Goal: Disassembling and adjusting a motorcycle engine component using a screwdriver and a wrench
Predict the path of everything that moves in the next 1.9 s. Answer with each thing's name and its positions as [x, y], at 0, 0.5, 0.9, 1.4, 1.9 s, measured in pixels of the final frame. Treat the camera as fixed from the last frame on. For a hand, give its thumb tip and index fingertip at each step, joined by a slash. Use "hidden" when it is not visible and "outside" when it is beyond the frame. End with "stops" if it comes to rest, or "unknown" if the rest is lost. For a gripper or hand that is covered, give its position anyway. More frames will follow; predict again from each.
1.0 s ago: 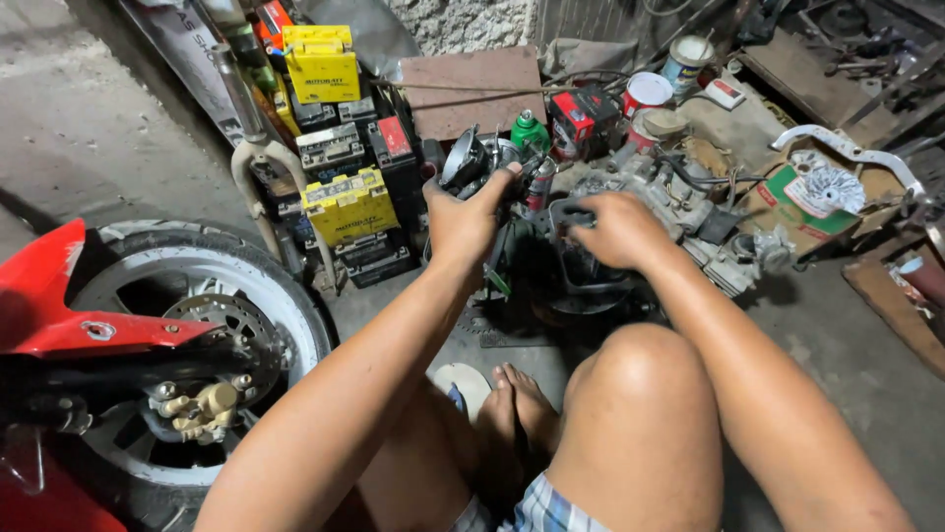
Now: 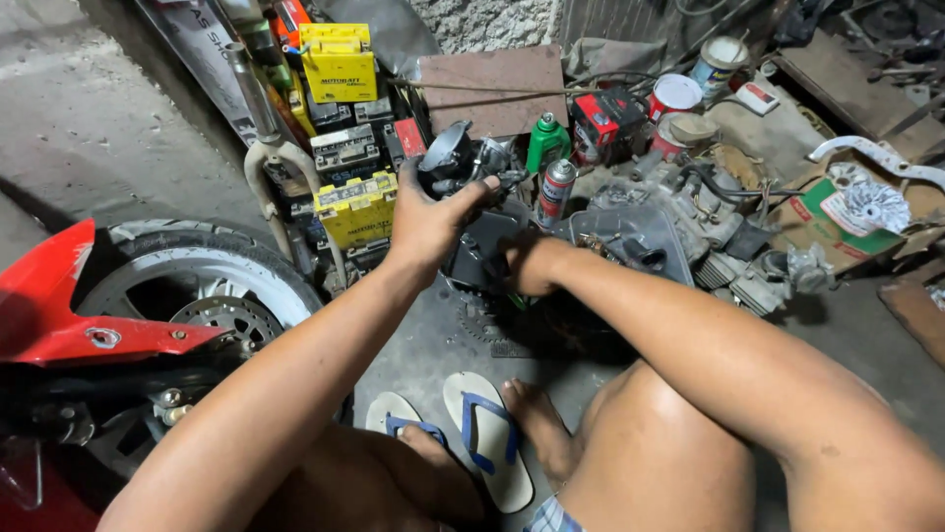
left hand: [496, 179]/[439, 164] [492, 165]/[435, 162] [485, 170]/[434, 164] [457, 157]/[425, 167] [444, 160]/[421, 176]
right hand: [500, 289]/[502, 261] [499, 291]/[513, 280] [514, 265]/[526, 264] [515, 251]/[524, 252] [526, 228]/[530, 218]

